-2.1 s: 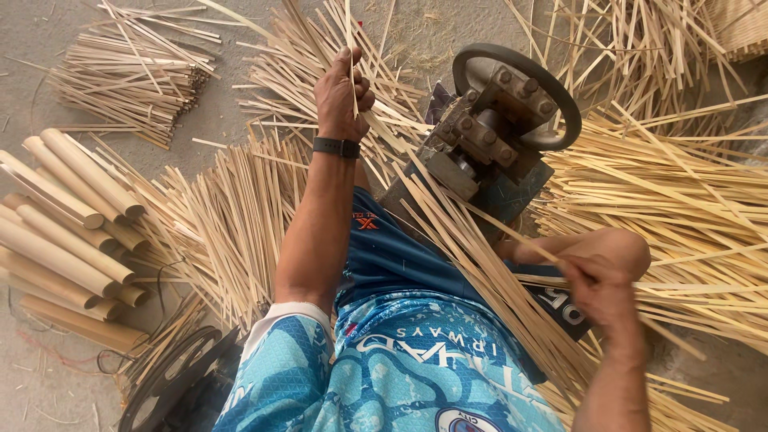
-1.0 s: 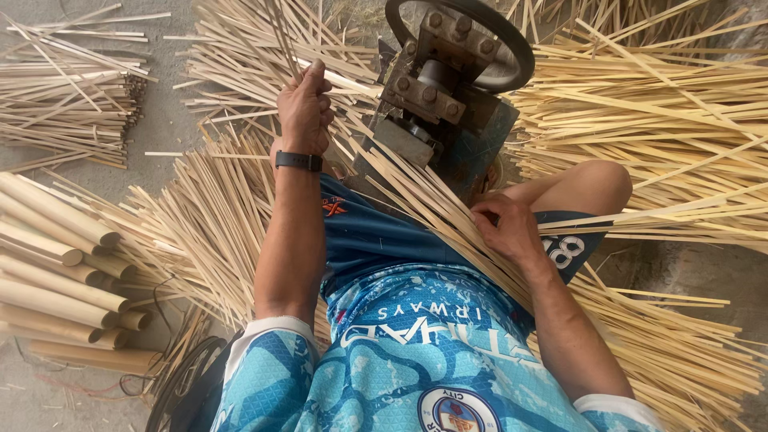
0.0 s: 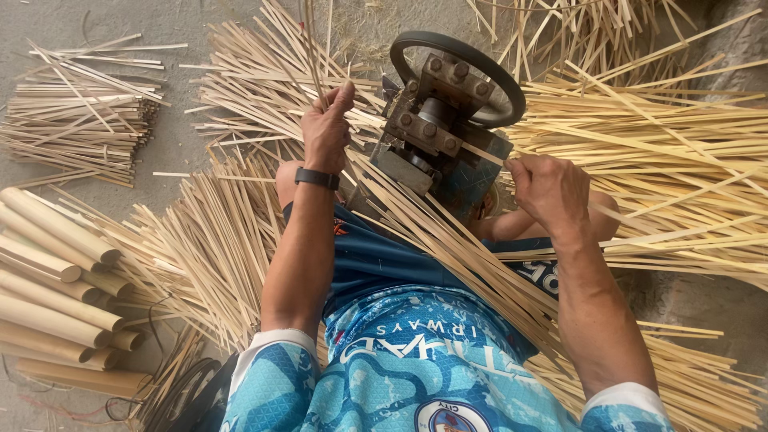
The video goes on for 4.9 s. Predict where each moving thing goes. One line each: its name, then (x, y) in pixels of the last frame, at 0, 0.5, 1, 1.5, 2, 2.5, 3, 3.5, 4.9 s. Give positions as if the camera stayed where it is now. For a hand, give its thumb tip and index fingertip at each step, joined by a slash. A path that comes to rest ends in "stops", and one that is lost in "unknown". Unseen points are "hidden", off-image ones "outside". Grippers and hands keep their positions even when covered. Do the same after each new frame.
bunch of thin bamboo strips: (322, 96) (326, 103) (319, 101) (321, 110) (319, 106) (319, 104) (308, 83) (276, 87) (292, 89)
thin bamboo strip: hidden (507, 263) (586, 205) hidden hidden hidden hidden hidden hidden
thin bamboo strip: hidden hidden hidden hidden (593, 231) (559, 194) hidden hidden hidden
thin bamboo strip: hidden hidden hidden hidden hidden hidden (516, 265) (606, 218) hidden
left hand: (345, 86)/(349, 91) (346, 90)/(350, 105) (340, 93)/(346, 99) (341, 98)/(346, 103) (339, 96)/(344, 102) (346, 94)/(347, 99) (321, 65)/(330, 64) (267, 58)/(291, 43) (285, 63)/(307, 64)
right hand: (508, 166)/(520, 179) (470, 240)/(472, 235) (511, 171)/(515, 166) (495, 226)/(502, 222) (576, 224)/(582, 228) (510, 168)/(518, 175) (495, 262)/(498, 260) (608, 220)/(612, 222) (497, 230)/(500, 224)

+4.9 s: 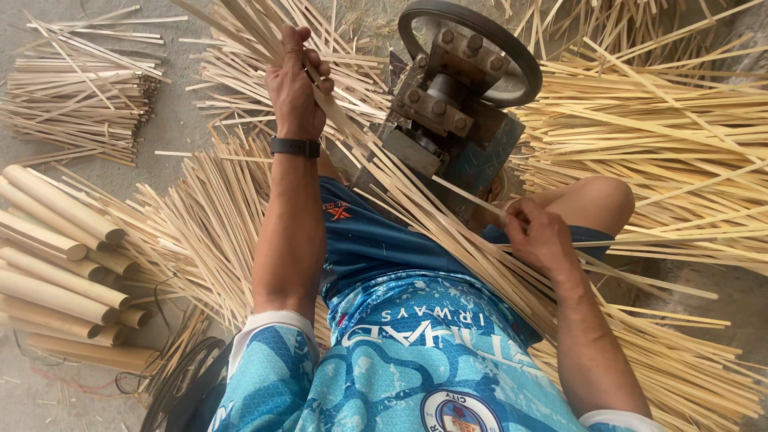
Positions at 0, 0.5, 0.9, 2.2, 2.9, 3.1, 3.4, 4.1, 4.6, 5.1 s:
bunch of thin bamboo strips: (294, 62) (321, 68) (335, 68) (323, 65) (323, 43) (286, 36) (307, 52) (339, 59) (271, 53) (325, 70)
thin bamboo strip: (540, 234) (610, 195) hidden hidden hidden hidden hidden hidden hidden hidden
thin bamboo strip: hidden hidden hidden hidden (542, 229) (590, 230) (606, 188) hidden hidden hidden
thin bamboo strip: hidden hidden hidden hidden hidden hidden hidden (523, 228) (619, 218) (579, 184)
left hand: (287, 32)/(310, 35) (342, 49)/(353, 69) (360, 49)/(366, 56) (344, 50)/(350, 61) (338, 26)/(356, 36) (296, 17)/(316, 25) (321, 34)/(329, 61) (356, 50)/(360, 56) (275, 35)/(290, 31) (352, 53)/(353, 65)
right hand: (505, 215)/(509, 209) (528, 156)/(538, 149) (517, 193)/(525, 184) (548, 163)/(556, 173) (504, 218)/(507, 217) (556, 217)/(554, 215) (568, 174)/(574, 172) (503, 222)/(505, 219) (599, 219)/(603, 213) (530, 163)/(539, 159)

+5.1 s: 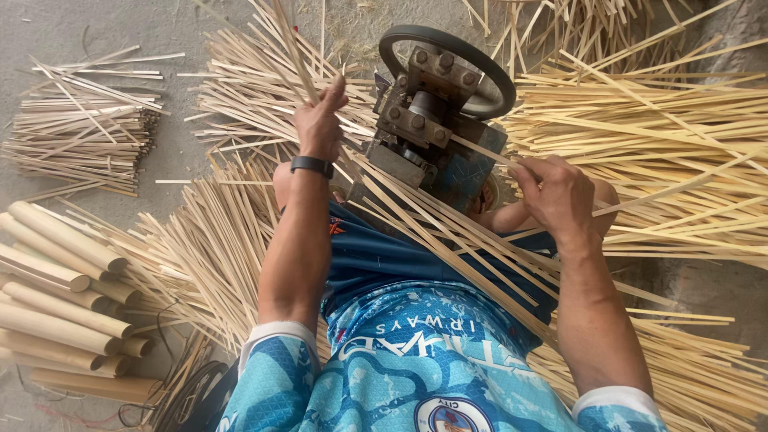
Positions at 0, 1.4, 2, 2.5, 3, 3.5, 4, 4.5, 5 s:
bunch of thin bamboo strips: (312, 94) (290, 88) (296, 85) (271, 95) (298, 108) (296, 107) (300, 105) (328, 86) (282, 73)
thin bamboo strip: hidden hidden (521, 234) (593, 204) hidden hidden hidden hidden hidden
thin bamboo strip: hidden hidden hidden hidden (500, 241) (514, 227) (603, 203) (419, 119) hidden
left hand: (336, 77)/(339, 88) (301, 77)/(318, 75) (310, 75)/(311, 71) (286, 80)/(292, 85) (317, 94)/(320, 94) (315, 97)/(317, 94) (320, 94)/(324, 93) (347, 70)/(354, 79) (285, 47)/(304, 52)
right hand: (511, 169)/(519, 165) (504, 163)/(507, 163) (507, 231)/(505, 226) (537, 174)/(543, 174) (468, 233)/(470, 221) (499, 221)/(497, 219) (604, 205)/(611, 214) (525, 196)/(528, 195) (505, 226)/(511, 218)

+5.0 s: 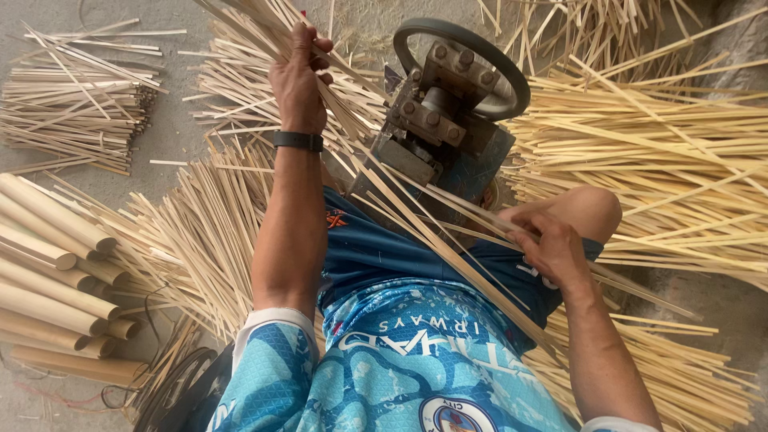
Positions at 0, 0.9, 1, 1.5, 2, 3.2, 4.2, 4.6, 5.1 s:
bunch of thin bamboo strips: (294, 58) (308, 89) (310, 90) (310, 86) (327, 70) (243, 57) (346, 69) (276, 53) (305, 74)
thin bamboo strip: (546, 242) (515, 167) hidden hidden hidden hidden hidden hidden hidden
thin bamboo strip: hidden hidden (514, 236) (593, 209) (516, 163) hidden hidden hidden hidden
thin bamboo strip: hidden hidden hidden (548, 233) (548, 233) (548, 233) (556, 234) (599, 219) (595, 207)
left hand: (300, 31)/(318, 37) (330, 72)/(332, 82) (334, 73)/(337, 83) (331, 71)/(335, 81) (359, 59)/(361, 62) (254, 26)/(276, 32) (371, 57)/(376, 59) (279, 26)/(298, 30) (329, 61)/(335, 68)
right hand: (511, 229)/(517, 221) (509, 179)/(514, 179) (480, 220)/(490, 207) (572, 200)/(578, 201) (524, 168)/(536, 186) (669, 233)/(671, 231) (503, 240)/(508, 229) (595, 222)/(601, 218) (516, 169)/(525, 158)

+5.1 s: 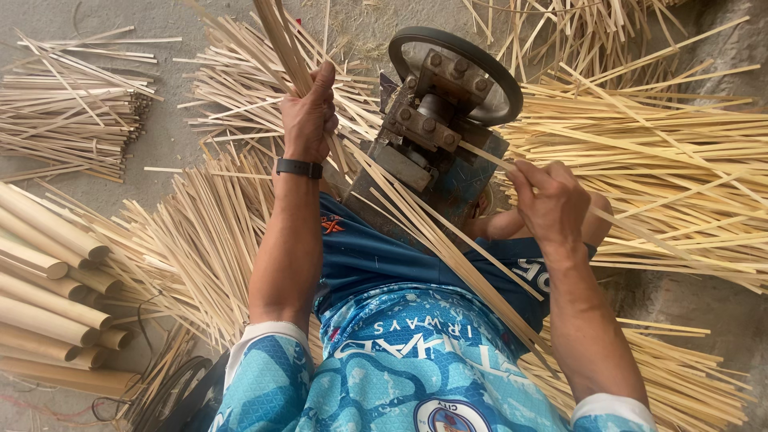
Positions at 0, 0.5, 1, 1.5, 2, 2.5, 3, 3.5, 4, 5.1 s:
bunch of thin bamboo strips: (302, 82) (308, 94) (303, 91) (307, 97) (297, 94) (314, 86) (324, 69) (279, 77) (298, 77) (257, 54)
thin bamboo strip: hidden (471, 238) (607, 227) (491, 156) hidden hidden hidden hidden hidden hidden
thin bamboo strip: hidden hidden hidden hidden (514, 250) (590, 207) (378, 90) hidden hidden hidden
thin bamboo strip: hidden hidden hidden hidden hidden hidden hidden (534, 233) (594, 208) hidden
left hand: (326, 69)/(331, 76) (331, 78)/(335, 83) (322, 74)/(327, 83) (321, 82)/(320, 79) (298, 78)/(321, 84) (343, 77)/(343, 77) (338, 55)/(351, 66) (275, 54)/(299, 52) (306, 58)/(327, 68) (261, 24)/(272, 29)
right hand: (510, 174)/(519, 163) (462, 233)/(463, 229) (627, 231)/(637, 236) (517, 192)/(538, 175) (490, 238)/(487, 230) (502, 170)/(509, 160) (463, 243)/(465, 236) (527, 235)/(526, 234) (589, 206)/(601, 211) (467, 252)/(469, 252)

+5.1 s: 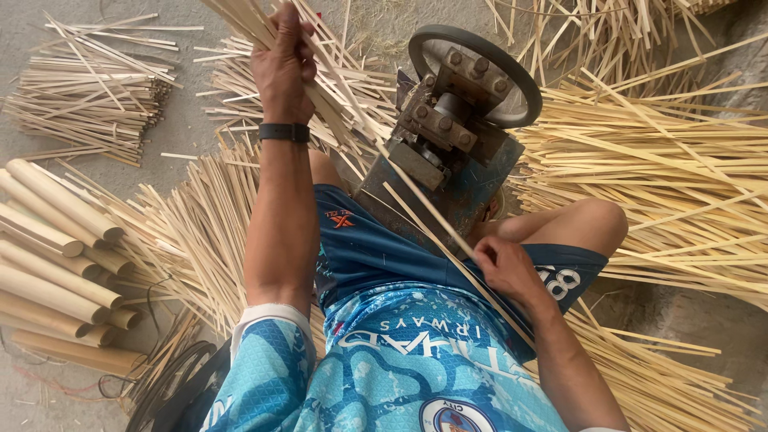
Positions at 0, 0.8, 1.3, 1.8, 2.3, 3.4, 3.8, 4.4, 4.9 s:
bunch of thin bamboo strips: (278, 46) (309, 58) (342, 65) (388, 102) (330, 124) (323, 155) (212, 152) (250, 123) (316, 93)
thin bamboo strip: (474, 254) (610, 223) (488, 149) hidden hidden hidden hidden hidden hidden
thin bamboo strip: hidden hidden hidden (483, 76) (497, 127) (470, 187) hidden hidden hidden
thin bamboo strip: hidden hidden hidden hidden hidden hidden hidden (525, 234) (592, 210)
left hand: (284, 15)/(294, 21) (312, 36)/(330, 50) (362, 50)/(369, 65) (415, 145)/(416, 152) (359, 184)/(365, 193) (339, 229)/(350, 228) (255, 189)/(282, 193) (289, 142)/(307, 141) (351, 94)/(354, 107)
right hand: (476, 255)/(478, 255) (616, 228)/(630, 234) (550, 189)/(561, 190) (465, 149)/(461, 130) (584, 115)/(577, 111) (624, 163)/(602, 169) (573, 165)/(576, 153) (529, 236)/(531, 230) (548, 186)/(558, 193)

